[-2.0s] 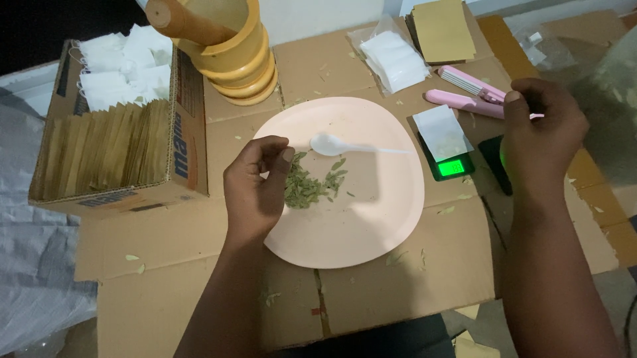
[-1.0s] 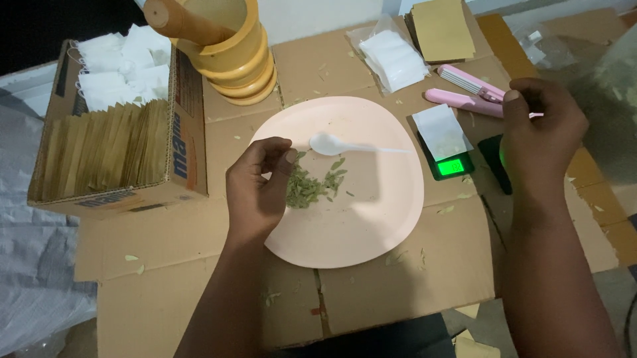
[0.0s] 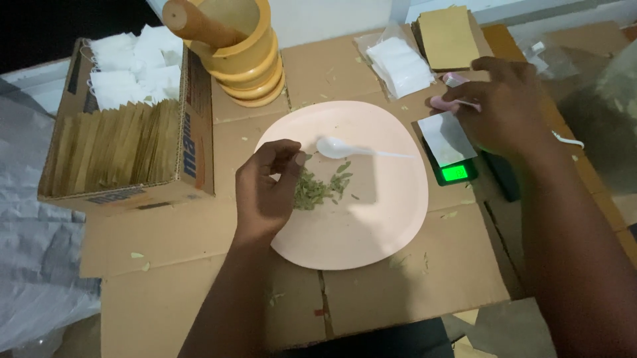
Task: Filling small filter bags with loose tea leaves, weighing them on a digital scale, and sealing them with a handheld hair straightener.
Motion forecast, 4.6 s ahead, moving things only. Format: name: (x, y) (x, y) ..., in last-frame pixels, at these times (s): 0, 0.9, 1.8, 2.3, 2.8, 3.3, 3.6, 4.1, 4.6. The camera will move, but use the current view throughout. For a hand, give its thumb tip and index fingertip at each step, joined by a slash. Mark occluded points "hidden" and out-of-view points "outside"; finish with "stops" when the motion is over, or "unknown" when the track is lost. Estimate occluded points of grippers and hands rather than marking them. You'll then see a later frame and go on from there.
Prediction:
white filter tea bag: (446, 138) (416, 109) (304, 157) (290, 157) (300, 160) (307, 159) (311, 157) (317, 153) (314, 153)
white plastic spoon: (354, 150) (354, 150) (354, 150) (349, 144) (346, 135) (343, 141) (345, 144) stops
left hand: (301, 155)/(301, 149) (307, 160)/(306, 148) (285, 153)/(289, 151) (271, 148)/(278, 148) (282, 157)/(289, 153) (284, 163)/(291, 129) (293, 163)/(280, 129) (297, 161)/(292, 135) (297, 161)/(294, 140)
right hand: (445, 106)/(442, 96) (438, 96)/(442, 96) (368, 141)/(365, 128) (380, 149)/(375, 141) (371, 125)/(360, 123) (374, 131)/(357, 126) (369, 136)/(356, 129) (370, 140)/(353, 134) (365, 142)/(352, 136)

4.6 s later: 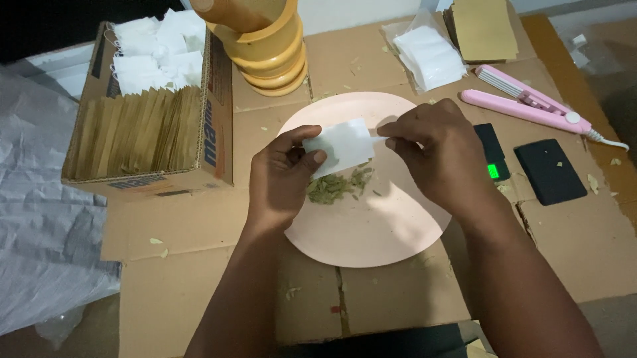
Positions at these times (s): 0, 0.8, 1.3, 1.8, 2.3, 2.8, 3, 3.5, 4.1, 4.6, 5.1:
white filter tea bag: (338, 146) (338, 143) (339, 141) (337, 142) (339, 143) (336, 142) (338, 144) (336, 142) (328, 139) (309, 124) (299, 114)
white plastic spoon: (375, 139) (375, 138) (375, 138) (374, 137) (375, 140) (374, 137) (375, 139) (375, 137) (381, 131) (388, 122) (379, 131)
left hand: (320, 154)/(318, 132) (318, 152)/(315, 128) (318, 152)/(316, 127) (318, 152)/(315, 129) (318, 153)/(317, 128) (316, 152)/(312, 126) (317, 154)/(316, 128) (316, 152)/(314, 126) (308, 148)/(303, 124) (289, 139)/(279, 118) (287, 140)/(272, 112)
right hand: (393, 137)/(380, 130) (390, 142)/(379, 130) (391, 143)/(381, 131) (396, 139)/(389, 126) (394, 143)/(382, 131) (397, 140)/(386, 130) (395, 142)/(385, 129) (399, 141)/(388, 129) (406, 135)/(397, 123) (416, 127)/(407, 113) (409, 132)/(399, 120)

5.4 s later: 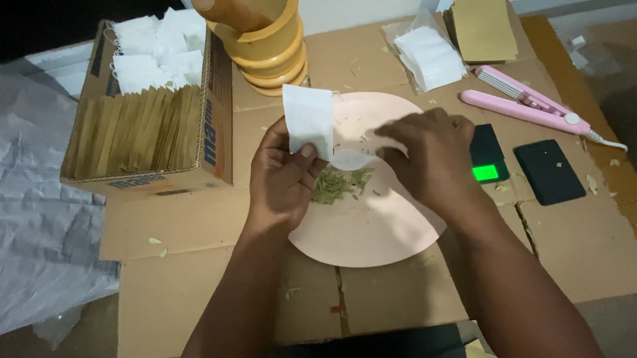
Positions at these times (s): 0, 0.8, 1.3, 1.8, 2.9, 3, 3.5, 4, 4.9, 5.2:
white filter tea bag: (309, 121) (348, 143) (346, 145) (340, 153) (344, 155) stops
white plastic spoon: (367, 157) (388, 161) stops
left hand: (310, 144)/(300, 115) (326, 149)/(338, 141) (339, 151)/(344, 141) (333, 152)/(337, 145) (340, 155)/(344, 141) (339, 156)/(344, 144) (341, 156)/(348, 138) (341, 158)/(345, 146) stops
right hand: (387, 152)/(378, 137) (368, 134)/(370, 144) (372, 143)/(364, 145) (400, 131)/(387, 123) (496, 192)/(484, 125) (513, 185)/(485, 125) (522, 183)/(484, 126) (518, 151)/(512, 120) (524, 147)/(512, 140) (521, 152)/(511, 143)

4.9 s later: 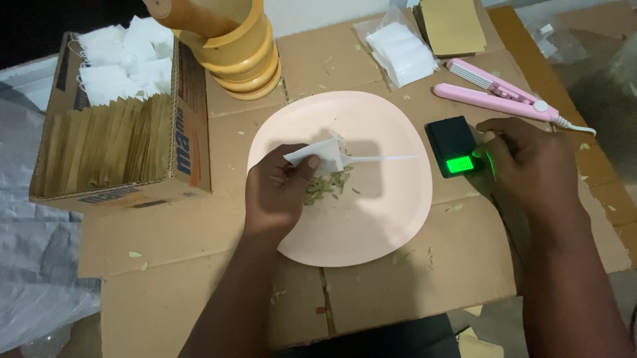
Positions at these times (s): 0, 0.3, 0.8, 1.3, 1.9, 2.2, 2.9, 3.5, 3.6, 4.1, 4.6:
white filter tea bag: (318, 155) (319, 155) (320, 155) (338, 167) (459, 103) (462, 118) (451, 128) stops
left hand: (313, 158)/(319, 146) (314, 158)/(318, 146) (314, 158)/(318, 145) (336, 171)/(338, 164) (321, 162)/(323, 155) stops
right hand: (494, 137)/(483, 131) (492, 142)/(482, 134) (493, 137)/(484, 131) (367, 178)/(365, 149) (473, 109)/(483, 99) (478, 121)/(486, 111) (496, 119)/(497, 104) (516, 107)/(516, 94) stops

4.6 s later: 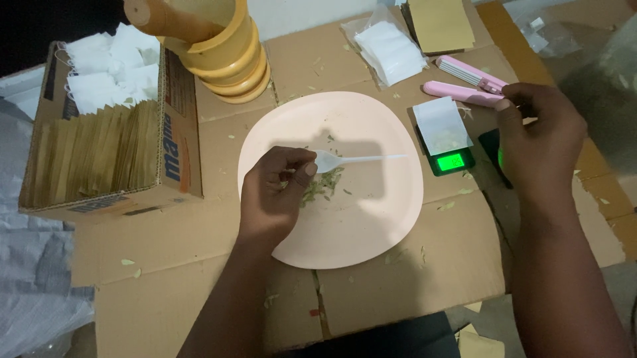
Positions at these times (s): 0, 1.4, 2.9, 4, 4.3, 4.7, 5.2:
white filter tea bag: (441, 125) (441, 125) (441, 126) (350, 122) (285, 145) (271, 144) (269, 144)
left hand: (310, 165)/(313, 157) (311, 165)/(314, 157) (313, 166)/(315, 158) (301, 161)/(290, 131) (293, 156)/(281, 144) (264, 145)/(262, 139) (255, 145)/(258, 139)
right hand: (504, 105)/(503, 92) (504, 103)/(501, 90) (463, 101)/(464, 91) (378, 100)/(378, 81) (309, 129)/(304, 114) (354, 143)/(348, 131) (355, 158)/(346, 151)

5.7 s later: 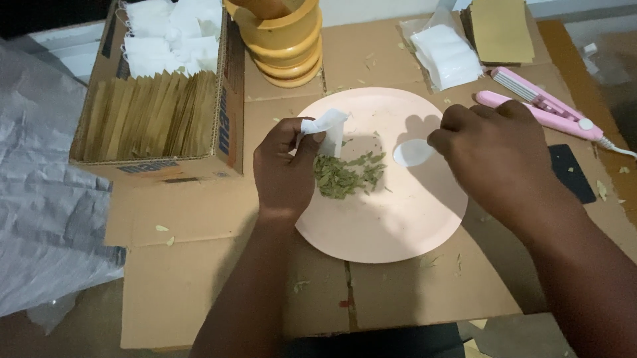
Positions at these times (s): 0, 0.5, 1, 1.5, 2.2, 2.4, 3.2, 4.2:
white filter tea bag: (326, 131) (328, 132) (328, 132) (330, 132) (357, 154) (360, 156) (361, 156) (359, 141)
white plastic spoon: (421, 150) (388, 163) (380, 167) (391, 162) (416, 108) (404, 109) (397, 112) (371, 171)
left hand: (318, 132)/(317, 129) (319, 133)/(319, 131) (320, 134)/(320, 131) (321, 133)/(319, 132) (344, 150)/(327, 168) (349, 151)/(343, 170) (348, 151)/(343, 171) (340, 145)/(344, 140)
right hand: (469, 146)/(448, 146) (440, 152)/(423, 167) (425, 152)/(386, 155) (420, 152)/(401, 151) (450, 103)/(433, 99) (438, 99)/(420, 101) (433, 100)/(413, 106) (383, 146)/(383, 122)

